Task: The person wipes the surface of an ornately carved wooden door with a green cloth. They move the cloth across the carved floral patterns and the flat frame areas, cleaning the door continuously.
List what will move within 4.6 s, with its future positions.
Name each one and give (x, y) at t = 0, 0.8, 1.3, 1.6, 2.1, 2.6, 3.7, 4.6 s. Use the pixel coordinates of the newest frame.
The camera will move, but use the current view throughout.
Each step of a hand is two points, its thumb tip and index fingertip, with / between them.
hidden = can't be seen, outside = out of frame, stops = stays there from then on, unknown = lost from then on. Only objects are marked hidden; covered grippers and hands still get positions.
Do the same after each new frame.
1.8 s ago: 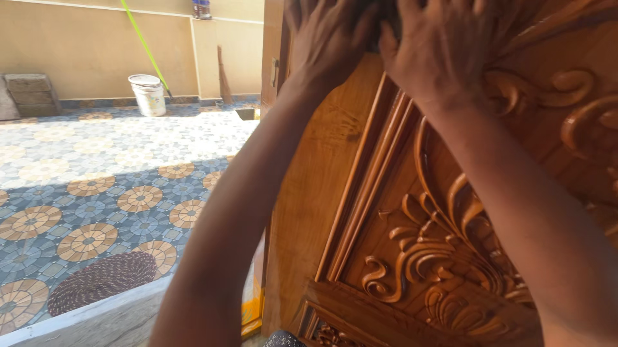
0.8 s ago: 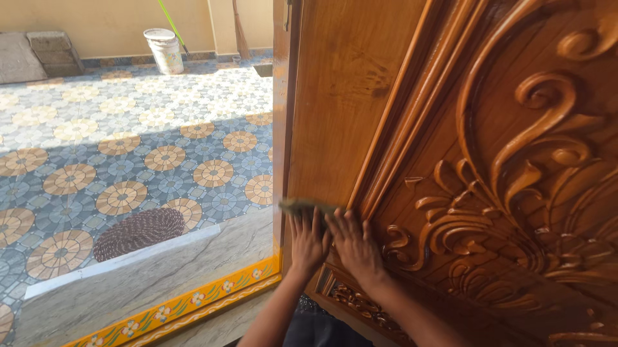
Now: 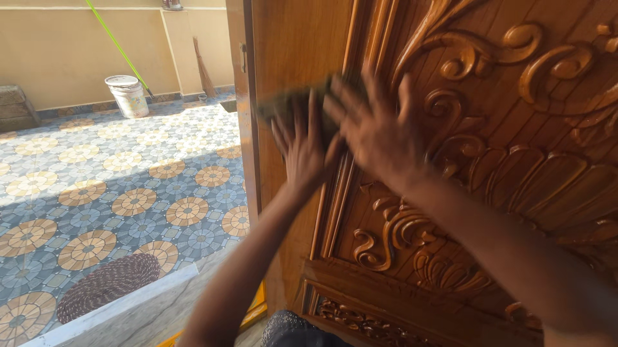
green cloth: (314, 106) (318, 125) (304, 240) (320, 244) (361, 71) (393, 52) (379, 268) (506, 42)
left hand: (344, 135)/(311, 96) (338, 150)/(322, 117) (320, 260)/(309, 235) (332, 266)/(319, 238) (390, 106)/(373, 57) (398, 90)/(392, 47) (382, 295)/(375, 266) (492, 95)/(517, 17)
right hand: (345, 135)/(330, 102) (335, 156)/(340, 125) (340, 261)/(324, 244) (353, 261)/(338, 245) (429, 94)/(403, 67) (421, 101)/(414, 63) (393, 298)/(389, 276) (491, 105)/(530, 43)

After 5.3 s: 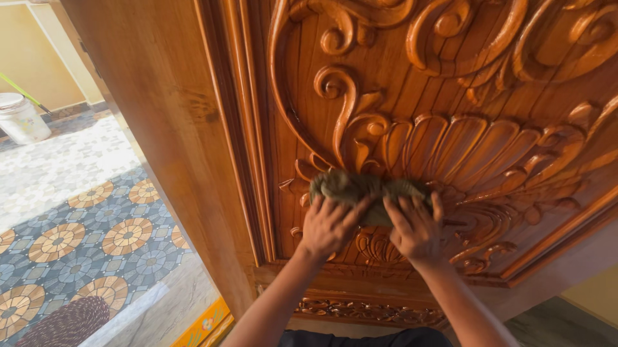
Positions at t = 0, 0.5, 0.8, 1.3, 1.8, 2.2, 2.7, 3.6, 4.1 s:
green cloth: (371, 196) (385, 263) (424, 205) (346, 83) (392, 112) (572, 111) (558, 189) (397, 270) (280, 266)
left hand: (362, 218)/(371, 193) (373, 283)/(385, 260) (406, 241)/(426, 210) (345, 135)/(349, 93) (395, 167)/(384, 110) (546, 165)/(579, 114) (521, 218)/(559, 195) (378, 297)/(389, 277) (286, 291)/(277, 268)
right hand: (399, 211)/(389, 199) (394, 286)/(402, 260) (423, 224)/(440, 203) (355, 127)/(369, 76) (409, 138)/(412, 116) (587, 133)/(593, 114) (558, 213)/(575, 205) (402, 289)/(412, 273) (295, 289)/(296, 267)

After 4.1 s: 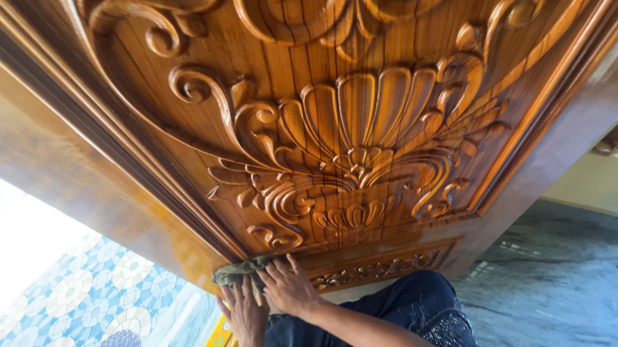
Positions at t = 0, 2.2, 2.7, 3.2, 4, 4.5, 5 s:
green cloth: (246, 272) outside outside (533, 175) (354, 261) (265, 283) (370, 254)
left hand: (261, 293)/(246, 274) (396, 207)/(395, 189) (395, 203)/(394, 186) (393, 204)/(393, 186) (348, 283)/(333, 260) (252, 304)/(254, 301) (366, 262)/(359, 257)
right hand: (265, 290)/(261, 268) outside (540, 115)/(560, 108) (492, 188)/(500, 187) (343, 279)/(349, 251) (283, 288)/(277, 262) (392, 258)/(388, 244)

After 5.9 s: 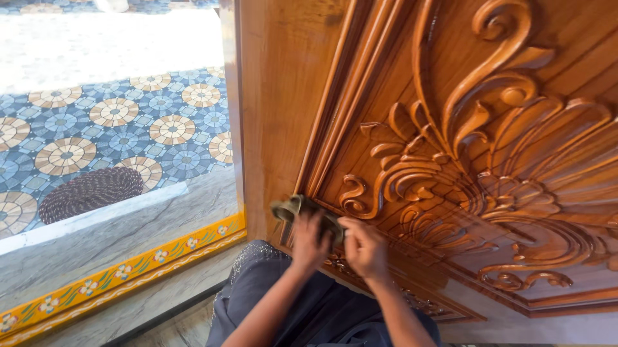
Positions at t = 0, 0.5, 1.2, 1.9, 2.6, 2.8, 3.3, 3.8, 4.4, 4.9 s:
green cloth: (307, 216) (302, 216) (303, 152) outside (282, 115) (275, 162) (323, 216) (362, 132) outside (465, 173)
left hand: (326, 232)/(319, 208) (327, 227)/(310, 205) (333, 175)/(332, 149) outside (323, 117)/(283, 83) (292, 153)/(260, 138) (329, 211)/(304, 201) (411, 159)/(389, 117) (540, 51)/outside (499, 223)/(496, 161)
right hand: (351, 230)/(344, 218) (444, 224)/(466, 210) (445, 231)/(467, 218) (446, 233)/(469, 221) (445, 231)/(466, 220) (446, 231)/(466, 218) (446, 232)/(467, 222) (448, 233)/(467, 222) (447, 235)/(467, 221) (448, 250)/(448, 241)

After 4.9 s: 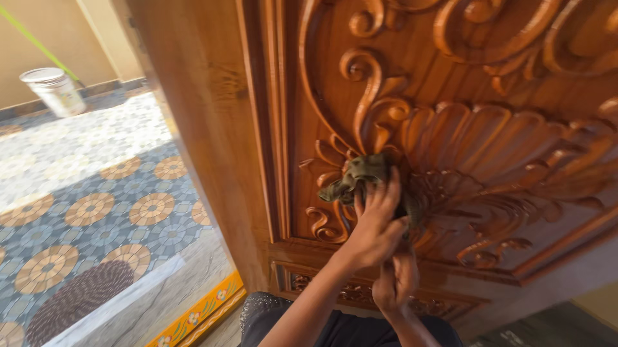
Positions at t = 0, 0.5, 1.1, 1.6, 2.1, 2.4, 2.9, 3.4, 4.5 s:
green cloth: (369, 185) (473, 165) (365, 56) (559, 133) outside (401, 123) (341, 79) (602, 124) outside
left hand: (406, 218)/(390, 168) (352, 174)/(327, 143) (359, 176)/(333, 149) (357, 176)/(331, 147) (354, 175)/(331, 148) (358, 178)/(335, 148) (356, 180)/(332, 152) (356, 176)/(333, 148) (353, 172)/(328, 143)
right hand: (389, 253)/(385, 245) (427, 144)/(493, 133) (336, 79)/(348, 38) (490, 149)/(544, 118) (601, 124)/outside (358, 165)/(363, 127) (302, 122)/(309, 79) (532, 143)/(570, 122) outside

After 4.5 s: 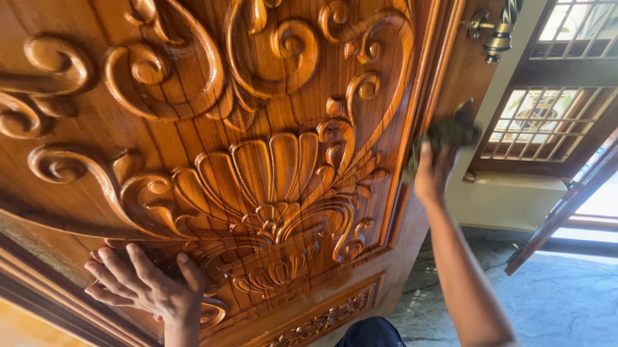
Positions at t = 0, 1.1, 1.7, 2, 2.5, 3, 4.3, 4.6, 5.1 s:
green cloth: (444, 140) (242, 340) outside outside outside outside outside outside (262, 226)
left hand: (179, 253)/(126, 243) outside/(212, 341) outside outside outside outside outside outside (211, 258)/(193, 254)
right hand: (425, 148)/(449, 134) outside/(253, 335) (306, 337)/(295, 329) (319, 328)/(311, 319) outside outside outside/(298, 338) outside/(296, 345) (333, 190)/(339, 180)

